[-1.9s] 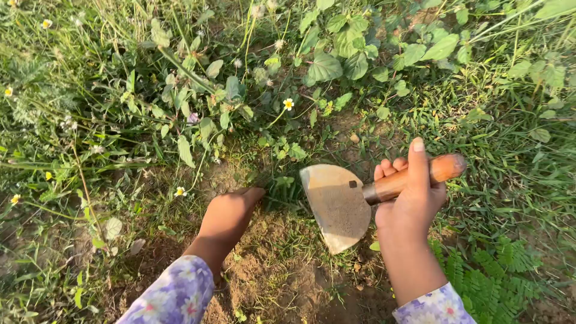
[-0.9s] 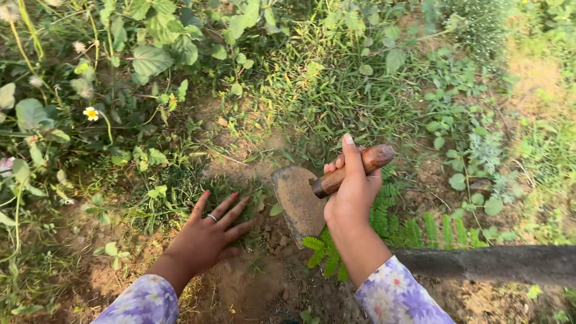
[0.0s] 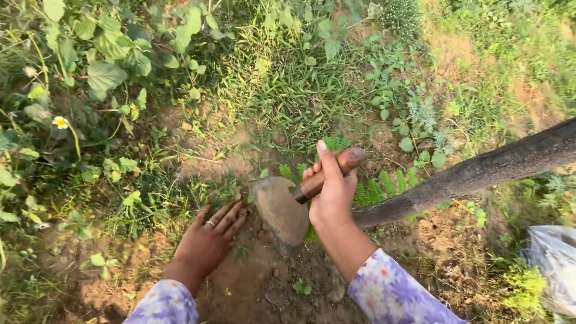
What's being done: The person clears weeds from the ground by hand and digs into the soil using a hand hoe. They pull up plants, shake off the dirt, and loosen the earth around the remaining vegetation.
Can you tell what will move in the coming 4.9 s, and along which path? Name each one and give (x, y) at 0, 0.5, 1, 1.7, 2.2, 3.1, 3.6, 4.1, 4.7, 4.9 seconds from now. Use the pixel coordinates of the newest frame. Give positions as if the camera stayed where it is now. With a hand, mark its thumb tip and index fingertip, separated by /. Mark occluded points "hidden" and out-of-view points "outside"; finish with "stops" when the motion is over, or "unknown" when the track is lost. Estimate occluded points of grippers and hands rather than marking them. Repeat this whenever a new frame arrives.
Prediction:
hand hoe with wooden handle: (298, 194) (290, 177) (260, 169) (247, 170) (258, 154) (238, 170) (231, 173) (231, 177) (228, 149) (212, 153)
left hand: (233, 246)/(244, 217) (169, 230)/(187, 208) (189, 236)/(189, 202) (158, 217)/(164, 191) (138, 219)/(128, 195) (135, 213)/(132, 194) (126, 210)/(126, 198) (106, 217)/(106, 206) (93, 222)/(92, 208) (97, 222)/(94, 207)
right hand: (323, 146)/(329, 158) (319, 126)/(324, 142) (277, 116)/(284, 131) (259, 105)/(261, 130) (282, 91)/(279, 115) (265, 113)/(262, 135) (255, 119)/(252, 140) (256, 123)/(253, 144) (263, 94)/(257, 116) (250, 108)/(240, 127)

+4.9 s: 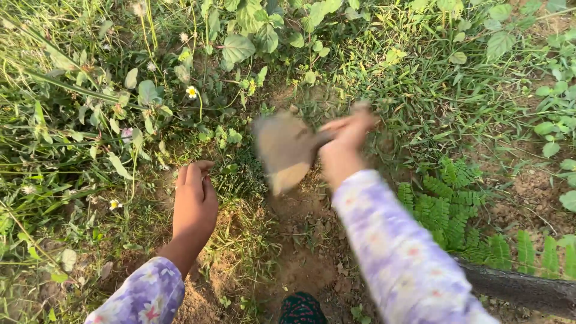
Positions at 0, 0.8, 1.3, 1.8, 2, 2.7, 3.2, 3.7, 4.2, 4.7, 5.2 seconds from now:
hand hoe with wooden handle: (313, 142) (344, 155) (329, 157) (245, 203) (304, 140) (321, 127) (316, 164) (314, 163) (310, 171) (310, 171) (358, 128)
clump of dark green grassy weeds: (248, 168) (248, 168) (248, 168) (248, 168) (248, 168) (248, 168) (221, 191) (228, 182) (233, 208) (249, 186) (203, 170)
left hand: (207, 181)/(207, 167) (189, 184)/(191, 166) (199, 184)/(203, 166) (192, 179)/(195, 160) (187, 187)/(191, 168) (238, 232)/(226, 186) (211, 208)/(214, 196) (166, 174)/(151, 162) (210, 232)/(215, 215) (242, 206)/(235, 157) (186, 179)/(187, 162)
right hand: (367, 104)/(350, 122) (395, 107)/(384, 128) (373, 110)/(366, 130) (262, 140)/(267, 162) (353, 82)/(346, 111) (369, 60)/(361, 90) (355, 107)/(349, 130) (354, 108)/(347, 131) (345, 115)/(340, 138) (348, 116)/(342, 138) (419, 78)/(403, 104)

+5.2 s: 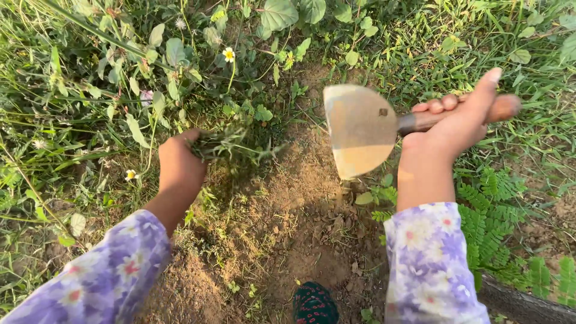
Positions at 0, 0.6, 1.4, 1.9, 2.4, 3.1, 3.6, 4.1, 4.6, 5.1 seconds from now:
hand hoe with wooden handle: (400, 124) (389, 100) (333, 140) (316, 131) (318, 132) (352, 104) (333, 124) (315, 126) (303, 126) (331, 117)
clump of dark green grassy weeds: (227, 146) (222, 155) (240, 161) (242, 150) (236, 153) (231, 148) (235, 150) (223, 145) (229, 143) (211, 145)
left hand: (209, 153)/(212, 135) (201, 162)/(204, 140) (222, 173)/(226, 148) (223, 158)/(228, 131) (213, 165)/(218, 134) (210, 158)/(213, 131) (212, 160)/(215, 130) (204, 156)/(206, 128) (209, 154)/(216, 128) (188, 160)/(186, 130)
right hand: (485, 77)/(457, 104) (476, 64)/(457, 84) (369, 89)/(380, 91) (348, 84)/(348, 96) (348, 78)/(357, 88) (398, 41)/(400, 56) (369, 76)/(368, 86) (342, 76)/(344, 89) (333, 79)/(345, 83) (374, 73)/(384, 82)

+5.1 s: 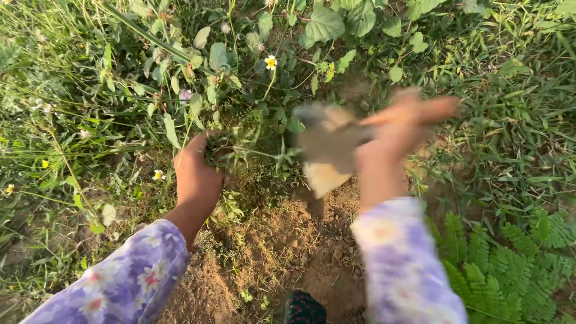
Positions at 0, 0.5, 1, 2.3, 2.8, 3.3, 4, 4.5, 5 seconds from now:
hand hoe with wooden handle: (360, 135) (428, 115) (455, 119) (317, 156) (359, 157) (373, 169) (346, 163) (292, 160) (120, 198)
clump of dark green grassy weeds: (241, 151) (207, 144) (218, 147) (217, 152) (261, 198) (219, 145) (182, 150) (162, 171) hidden
left hand: (218, 163)/(220, 135) (183, 150)/(178, 131) (198, 159)/(190, 132) (198, 165)/(189, 136) (265, 235)/(248, 167) (204, 155)/(194, 129) (165, 155)/(158, 165) (140, 175)/(154, 146) outside
right hand: (409, 95)/(418, 105) (539, 64)/(518, 85) outside/(552, 110) (374, 114)/(363, 125) (408, 116)/(405, 133) (429, 133)/(426, 141) (388, 122)/(392, 134) (345, 108)/(346, 129) (141, 147)/(162, 145)

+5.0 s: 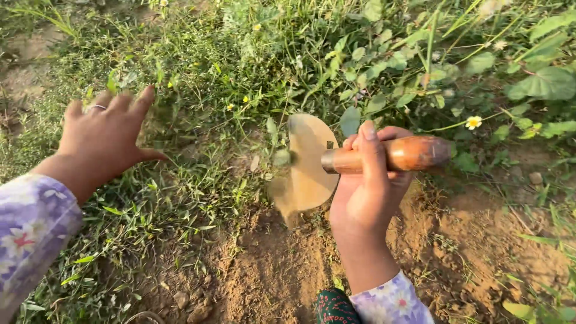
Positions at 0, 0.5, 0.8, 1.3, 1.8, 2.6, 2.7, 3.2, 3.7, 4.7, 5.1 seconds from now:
hand hoe with wooden handle: (331, 161) (395, 161) (495, 205) (553, 259) (554, 269) outside outside outside outside (547, 240) (509, 210)
small grass tuft with roots: hidden hidden hidden (435, 212) (418, 207) (417, 202) (421, 200) (411, 198) (422, 191) (426, 185) (422, 185)
left hand: (166, 143)/(147, 104) (292, 131)/(294, 86) (378, 216)/(404, 181) (416, 238)/(439, 209) (411, 216)/(414, 196) (405, 204)/(402, 196) (411, 206)/(410, 196) (399, 206)/(394, 199) (397, 201)/(399, 199) (405, 211)/(417, 204) (407, 212)/(413, 208)
right hand: (374, 132)/(385, 138) (447, 125)/(462, 134) outside outside outside outside outside outside outside outside outside

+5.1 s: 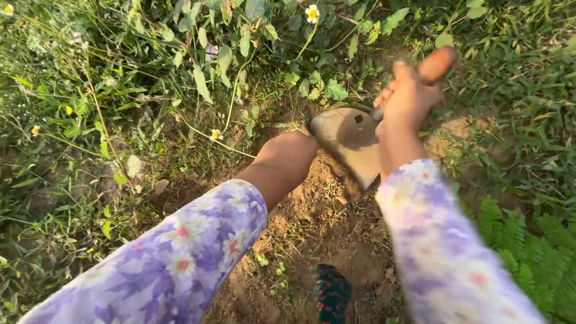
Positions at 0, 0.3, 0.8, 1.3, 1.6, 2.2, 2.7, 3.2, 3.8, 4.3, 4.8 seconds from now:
hand hoe with wooden handle: (374, 117) (501, 81) (430, 111) (397, 125) (469, 80) (384, 107) (371, 118) (260, 117) (418, 104) (400, 128) (416, 128)
small grass tuft with roots: (299, 129) (290, 126) (293, 132) (298, 130) (297, 130) (293, 156) (257, 150) hidden hidden hidden hidden
left hand: (297, 160)/(302, 153) (289, 162)/(295, 151) (296, 163)/(300, 157) (296, 162)/(303, 154) (295, 162)/(304, 148) (285, 168)/(284, 160) (255, 146)/(243, 113) (108, 164)/(107, 99) (327, 226)/(329, 176) (311, 199)/(326, 168) (244, 205)/(281, 162)
right hand: (412, 61)/(418, 71) (540, 39)/(544, 52) (486, 46)/(484, 56) (428, 71)/(435, 80) (430, 64)/(432, 71) (425, 44)/(429, 57) (420, 56)/(425, 73) (304, 65)/(306, 70) (520, 40)/(507, 52) (468, 70)/(463, 84) (499, 76)/(487, 91)

